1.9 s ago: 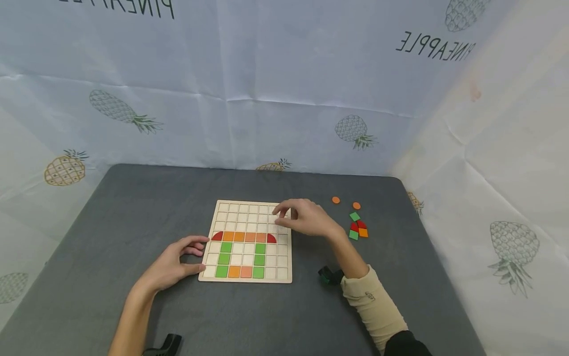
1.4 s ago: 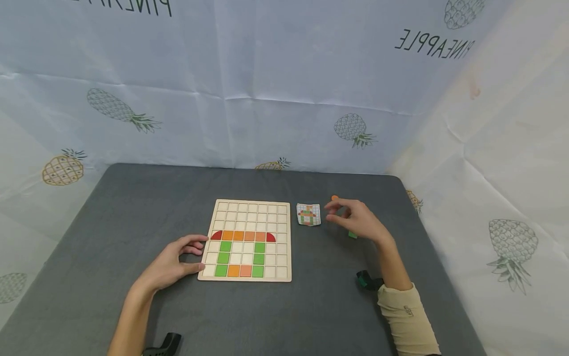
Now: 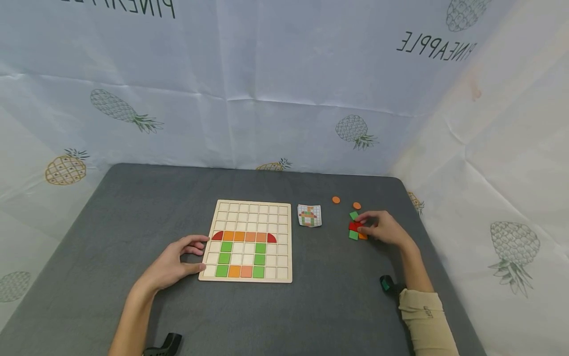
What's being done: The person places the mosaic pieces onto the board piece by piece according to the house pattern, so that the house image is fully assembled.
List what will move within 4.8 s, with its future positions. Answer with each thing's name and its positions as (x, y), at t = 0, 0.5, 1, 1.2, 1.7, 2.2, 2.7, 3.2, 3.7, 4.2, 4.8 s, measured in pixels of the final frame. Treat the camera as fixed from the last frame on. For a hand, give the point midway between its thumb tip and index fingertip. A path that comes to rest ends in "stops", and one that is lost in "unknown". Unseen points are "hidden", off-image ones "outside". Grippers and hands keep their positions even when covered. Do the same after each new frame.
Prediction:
red quarter-circle tile: (360, 223) (359, 223) (359, 223) (359, 223) (359, 226) (359, 223) (361, 227) (352, 217) (294, 210) (248, 215) (230, 225)
right hand: (359, 228) (359, 227) (359, 227) (358, 228) (359, 231) (358, 228) (361, 232) (351, 222) (291, 215) (243, 221) (225, 229)

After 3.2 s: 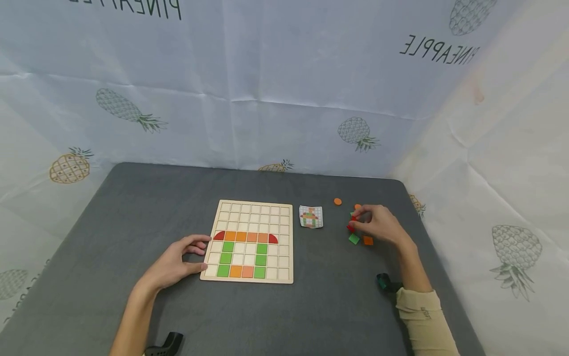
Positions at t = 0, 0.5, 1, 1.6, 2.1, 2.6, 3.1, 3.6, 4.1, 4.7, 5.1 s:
red quarter-circle tile: (354, 219) (296, 211) (250, 216) (232, 225) stops
right hand: (352, 224) (293, 216) (245, 221) (227, 229) (229, 227) (241, 224) (281, 223) (334, 218) (355, 218) (357, 220) (351, 218)

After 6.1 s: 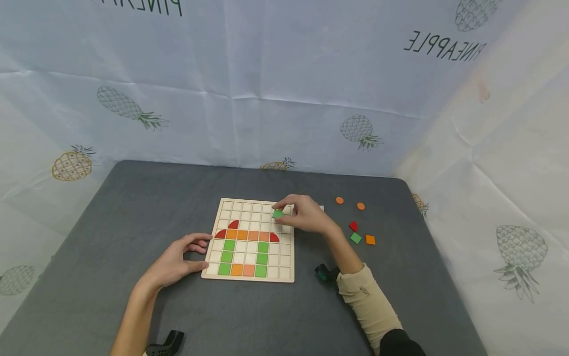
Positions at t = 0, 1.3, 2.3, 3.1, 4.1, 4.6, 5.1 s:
green square tile: (277, 215) (244, 225) stops
green square tile: (356, 237) (356, 237) (356, 237) (356, 237) (355, 238) (339, 226) (292, 225)
right hand: (274, 217) (243, 230) (293, 217) (345, 233) (355, 242) (337, 230) (290, 229)

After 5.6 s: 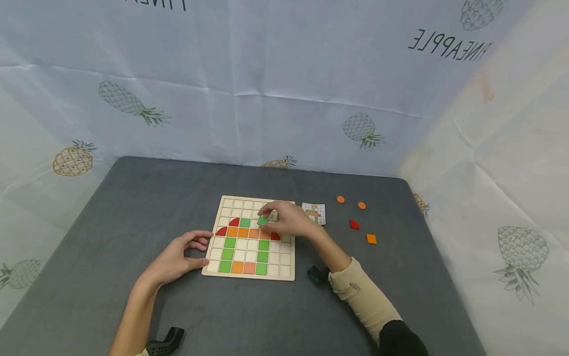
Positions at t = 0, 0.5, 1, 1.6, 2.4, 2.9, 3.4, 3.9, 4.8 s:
red quarter-circle tile: (355, 224) (355, 224) (355, 224) (355, 224) (354, 223) (354, 223) (354, 220) (352, 215) (327, 211)
right hand: (259, 224) (252, 228) (253, 227) (265, 227) (339, 220) (350, 224) (352, 225) (349, 221) (324, 216)

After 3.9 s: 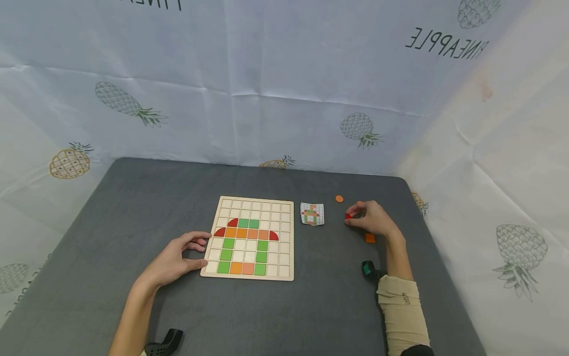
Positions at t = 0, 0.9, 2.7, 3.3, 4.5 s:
red quarter-circle tile: (350, 215) (326, 211) (263, 225) stops
right hand: (348, 220) (323, 215) (262, 226) (273, 224) (359, 235)

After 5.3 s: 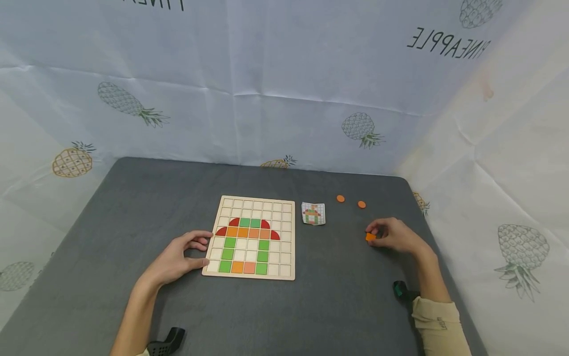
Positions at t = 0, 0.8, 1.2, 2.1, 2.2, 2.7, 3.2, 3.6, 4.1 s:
orange square tile: (371, 237) (319, 213) (285, 211) (257, 213) stops
right hand: (370, 241) (316, 218) (283, 215) (253, 217) (253, 218) (257, 222) (283, 209) (314, 197) (338, 198)

